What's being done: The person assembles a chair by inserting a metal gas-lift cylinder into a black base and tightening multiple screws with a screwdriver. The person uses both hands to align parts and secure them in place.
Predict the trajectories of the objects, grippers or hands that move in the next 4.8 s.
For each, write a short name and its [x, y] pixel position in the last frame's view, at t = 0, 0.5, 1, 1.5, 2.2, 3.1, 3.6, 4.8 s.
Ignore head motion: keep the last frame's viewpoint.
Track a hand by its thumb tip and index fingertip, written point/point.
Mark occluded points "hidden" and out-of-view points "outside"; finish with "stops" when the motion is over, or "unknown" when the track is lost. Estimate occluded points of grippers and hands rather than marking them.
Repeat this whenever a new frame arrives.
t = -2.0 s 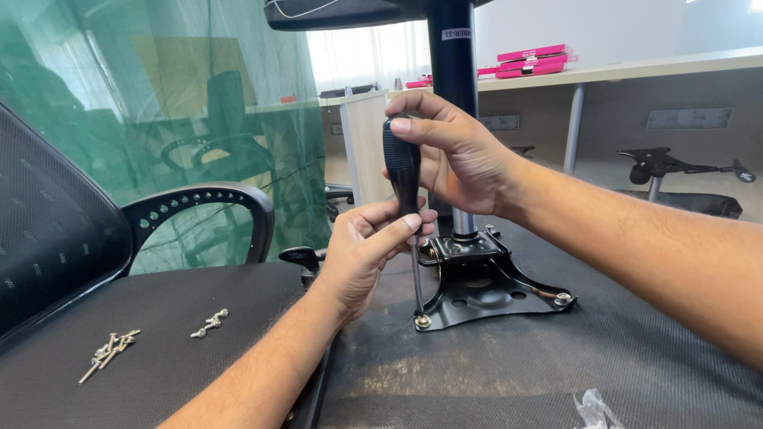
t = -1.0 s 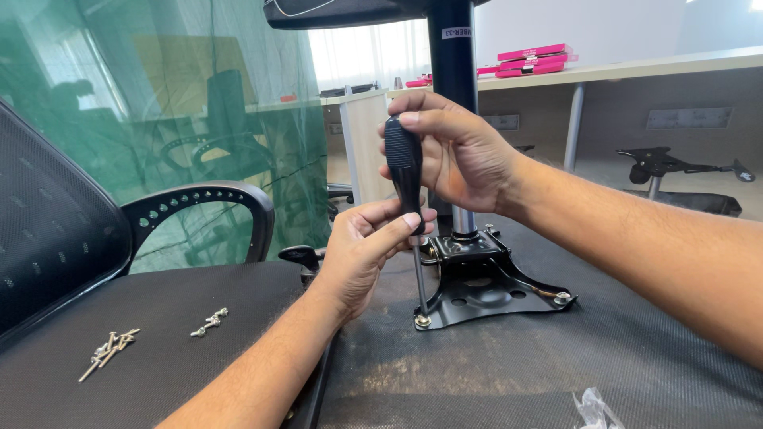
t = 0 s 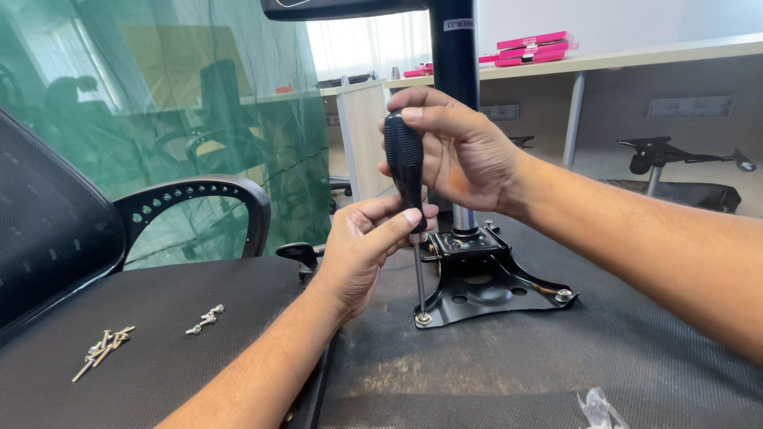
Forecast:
right hand: [411, 112]/[390, 104] [415, 105]/[392, 97] [419, 111]/[393, 104] [411, 117]/[394, 104] [419, 108]/[390, 107] [409, 120]/[390, 109] [404, 134]/[398, 113] [412, 125]/[391, 112]

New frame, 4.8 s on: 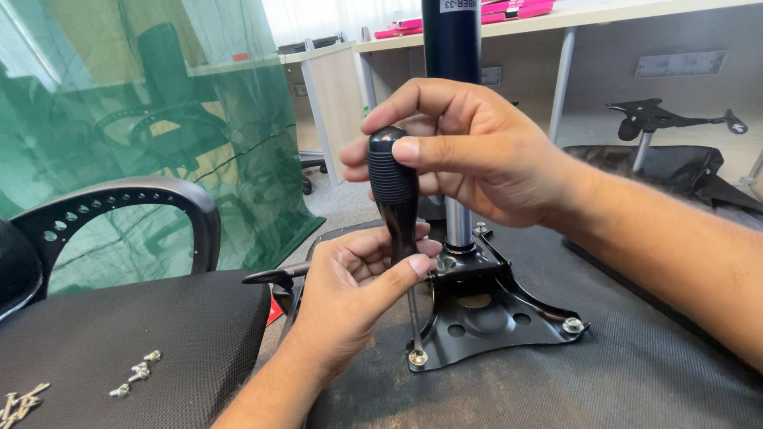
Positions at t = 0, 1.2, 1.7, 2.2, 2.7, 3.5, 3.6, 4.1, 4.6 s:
black-handled screwdriver: [399, 217] [412, 214] [438, 212] [547, 166] [563, 181] [559, 185] stops
left hand: [421, 262]/[426, 234] [419, 263]/[432, 237] [449, 259]/[450, 233] [569, 207]/[563, 195] [575, 261]/[569, 246] [568, 271]/[567, 256] [571, 275]/[570, 257] [569, 283]/[571, 265] [569, 283]/[570, 270]
right hand: [408, 148]/[377, 126] [416, 175]/[378, 133] [443, 167]/[408, 115] [535, 101]/[520, 66] [524, 117]/[540, 85] [573, 99]/[551, 88] [575, 96]/[554, 88] [579, 102]/[550, 88] [589, 99]/[562, 93]

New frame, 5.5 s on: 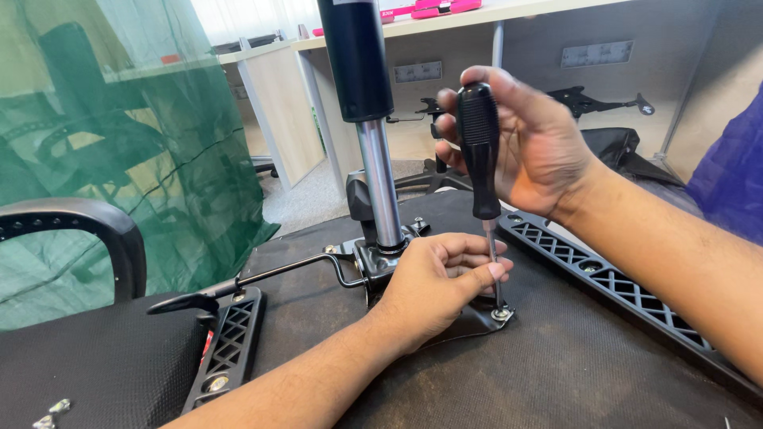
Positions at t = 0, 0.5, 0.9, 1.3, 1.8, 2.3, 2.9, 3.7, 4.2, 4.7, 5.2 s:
right hand: [492, 83]/[467, 78] [497, 77]/[476, 73] [493, 78]/[466, 73] [482, 81]/[463, 71] [484, 86]/[465, 72] [495, 83]/[465, 73] [487, 86]/[465, 75] [495, 81]/[457, 82] [495, 81]/[470, 80] [490, 83]/[461, 80] [472, 101]/[449, 88]

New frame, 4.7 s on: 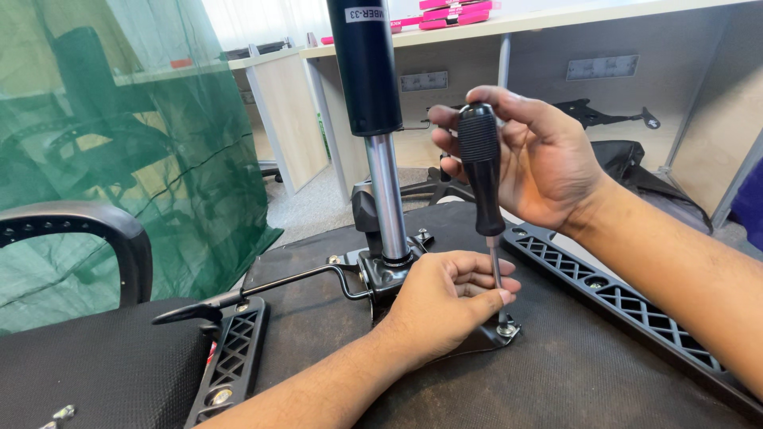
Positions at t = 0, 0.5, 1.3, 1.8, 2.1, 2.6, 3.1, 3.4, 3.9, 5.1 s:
right hand: [503, 99]/[473, 95] [485, 116]/[461, 102] [477, 120]/[465, 103] [464, 128]/[460, 104] [488, 110]/[462, 107] [485, 112]/[471, 107] [469, 124]/[452, 98] [493, 103]/[454, 105] [478, 112]/[472, 103] [486, 116]/[463, 97]

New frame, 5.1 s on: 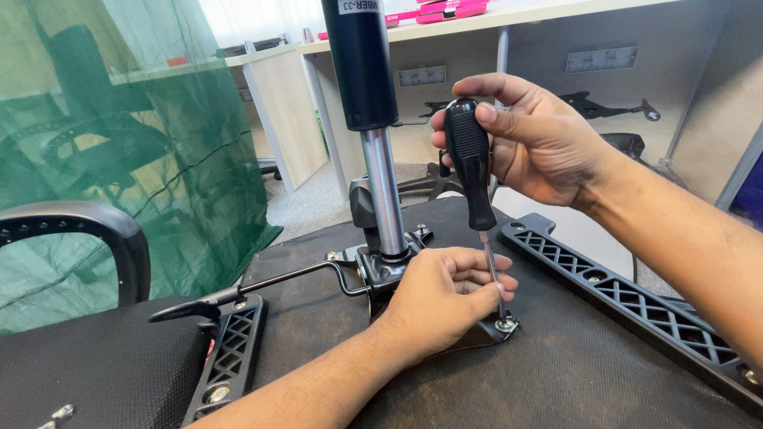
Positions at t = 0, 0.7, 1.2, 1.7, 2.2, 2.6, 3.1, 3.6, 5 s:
right hand: [483, 107]/[459, 88] [481, 105]/[459, 93] [486, 95]/[447, 98] [484, 98]/[442, 100] [480, 101]/[440, 99] [463, 116]/[443, 103] [479, 111]/[451, 97] [457, 125]/[443, 106] [474, 115]/[432, 105]

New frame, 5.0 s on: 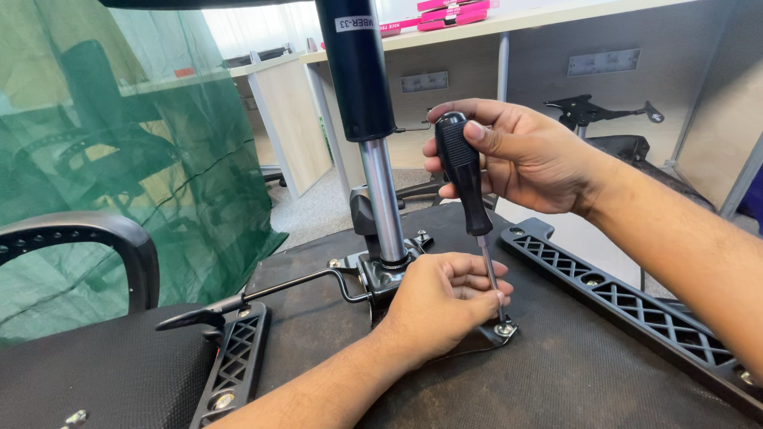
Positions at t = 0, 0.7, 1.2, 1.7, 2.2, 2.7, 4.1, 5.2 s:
black-handled screwdriver: [470, 195] [471, 195] [466, 191] [467, 142] [425, 131] [416, 148] [408, 143] [408, 146]
left hand: [497, 297]/[501, 276] [501, 300]/[503, 277] [499, 290]/[501, 265] [410, 214]/[412, 224] [348, 173]/[352, 184] [428, 184]/[418, 185] [420, 174]/[402, 188] [421, 166]/[413, 170]
right hand: [471, 122]/[430, 112] [461, 133]/[437, 114] [446, 149]/[431, 110] [469, 99]/[476, 69] [423, 98]/[424, 69] [409, 112]/[407, 85] [408, 96]/[394, 81] [391, 99]/[394, 89]

